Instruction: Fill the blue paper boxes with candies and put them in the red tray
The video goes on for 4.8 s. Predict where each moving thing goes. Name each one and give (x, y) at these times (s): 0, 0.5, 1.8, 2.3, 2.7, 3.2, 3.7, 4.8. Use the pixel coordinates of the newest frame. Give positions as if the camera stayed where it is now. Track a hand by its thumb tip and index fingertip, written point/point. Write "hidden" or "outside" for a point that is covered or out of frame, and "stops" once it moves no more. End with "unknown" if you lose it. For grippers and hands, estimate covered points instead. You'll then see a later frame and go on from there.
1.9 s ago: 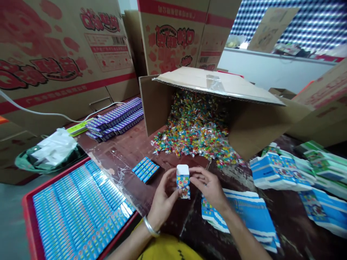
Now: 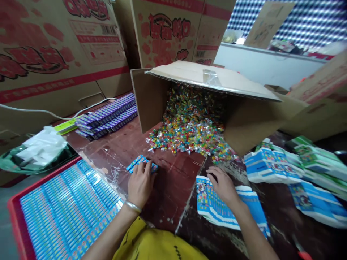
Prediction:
blue printed paper candy box: (202, 194) (204, 194) (185, 186) (185, 190) (184, 196) (185, 196) (183, 198) (186, 187)
left hand: (157, 174)/(156, 165) (200, 209)/(196, 181) (186, 185)/(186, 182) (184, 191)/(183, 174) (184, 193)/(183, 181) (183, 195)/(181, 183) (182, 193)/(182, 182) (183, 195)/(187, 186)
right hand: (209, 174)/(205, 171) (204, 182)/(202, 179) (190, 185)/(193, 191) (189, 186)/(191, 175) (189, 183)/(190, 183) (187, 180)/(189, 183) (186, 193)/(185, 186) (199, 174)/(196, 178)

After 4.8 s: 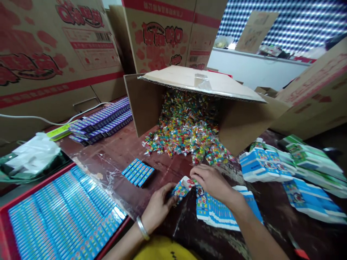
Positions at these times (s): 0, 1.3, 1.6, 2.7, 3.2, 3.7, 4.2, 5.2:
blue printed paper candy box: (182, 189) (178, 200) (178, 201) (149, 181) stops
blue printed paper candy box: hidden hidden hidden (199, 196) (199, 196) (182, 188) (186, 188) (180, 195)
left hand: (179, 197)/(182, 188) (177, 199)/(175, 187) (175, 199)/(176, 184) (173, 191)/(174, 179) (185, 213)/(192, 202) (180, 216)/(187, 207) (188, 201)/(185, 180) (179, 194)/(174, 179)
right hand: (193, 175)/(190, 180) (180, 187)/(183, 187) (180, 191)/(181, 189) (220, 201)/(238, 192) (198, 193)/(205, 179) (185, 176)/(183, 174) (193, 180)/(189, 180) (186, 188)/(188, 178)

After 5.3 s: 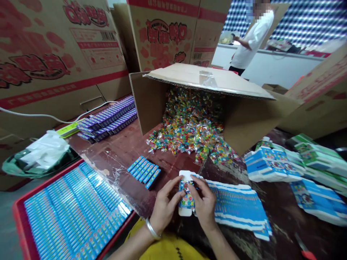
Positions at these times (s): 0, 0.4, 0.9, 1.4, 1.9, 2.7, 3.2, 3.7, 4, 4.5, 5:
blue printed paper candy box: (186, 194) (186, 196) (183, 199) (186, 198) (186, 200) (186, 185) (191, 188) (190, 194) (187, 195) (183, 196) (166, 184)
left hand: (184, 193)/(182, 179) (184, 194)/(182, 185) (183, 192)/(179, 185) (183, 196)/(183, 184) (185, 194)/(185, 187) (184, 192)/(182, 189) (191, 196)/(185, 178) (190, 195)/(186, 183) (187, 194)/(181, 180) (183, 193)/(182, 180) (169, 187)/(166, 185)
right hand: (190, 186)/(191, 179) (193, 185)/(195, 183) (189, 188)/(190, 189) (189, 184)/(192, 188) (189, 190)/(187, 188) (209, 161)/(207, 161) (194, 178)/(189, 179) (192, 184)/(193, 185) (188, 184)/(192, 185) (186, 190)/(186, 184) (179, 204)/(185, 173)

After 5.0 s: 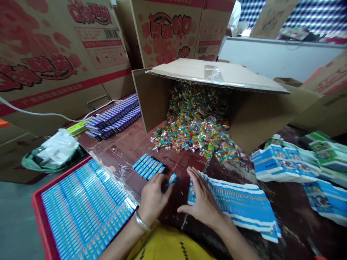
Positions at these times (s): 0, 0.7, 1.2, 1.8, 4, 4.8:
blue printed paper candy box: (170, 181) (160, 179) stops
left hand: (173, 184)/(170, 182) (193, 202)/(188, 183) (201, 197)/(200, 178) (190, 187)/(190, 183) unknown
right hand: (183, 202)/(189, 172) (200, 174)/(197, 170) (201, 184)/(196, 177) (195, 186)/(197, 189) (194, 198)/(190, 176) (210, 153)/(208, 155)

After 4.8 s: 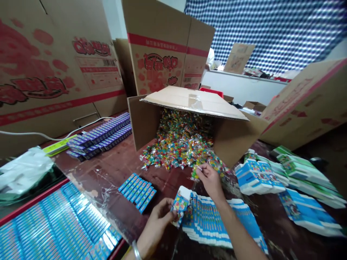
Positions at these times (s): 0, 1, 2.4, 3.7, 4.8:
blue printed paper candy box: (181, 205) (183, 211) (173, 216) (154, 202) (154, 202)
blue printed paper candy box: hidden hidden (188, 198) (192, 206) (184, 208)
left hand: (178, 212)/(178, 208) (184, 214)/(182, 201) (172, 211)/(169, 199) (195, 223)/(185, 193) (184, 213)/(191, 200)
right hand: (197, 170)/(196, 171) (185, 198)/(186, 202) (176, 233)/(177, 198) (195, 190)/(195, 195) (191, 211)/(187, 198)

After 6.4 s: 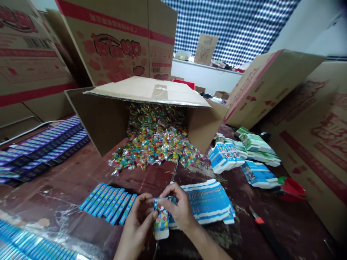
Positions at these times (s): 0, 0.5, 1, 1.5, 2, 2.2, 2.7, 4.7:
blue printed paper candy box: (161, 217) (160, 221) (162, 219) (166, 211) (166, 201) (166, 201) (164, 202) (156, 221)
small wrapped candy: hidden hidden hidden (185, 165) (173, 182) (171, 187) hidden hidden
left hand: (156, 212)/(151, 200) (158, 217)/(158, 198) (158, 213)/(155, 205) (163, 212)/(161, 203) (162, 208)/(164, 200) (161, 208)/(164, 201) (166, 207)/(163, 198) (155, 216)/(152, 200)
right hand: (160, 200)/(164, 197) (161, 197)/(166, 201) (177, 183)/(174, 184) (187, 166)/(185, 165) (178, 174)/(175, 176) (174, 179)/(170, 182) (162, 190)/(160, 188) (155, 204)/(153, 203)

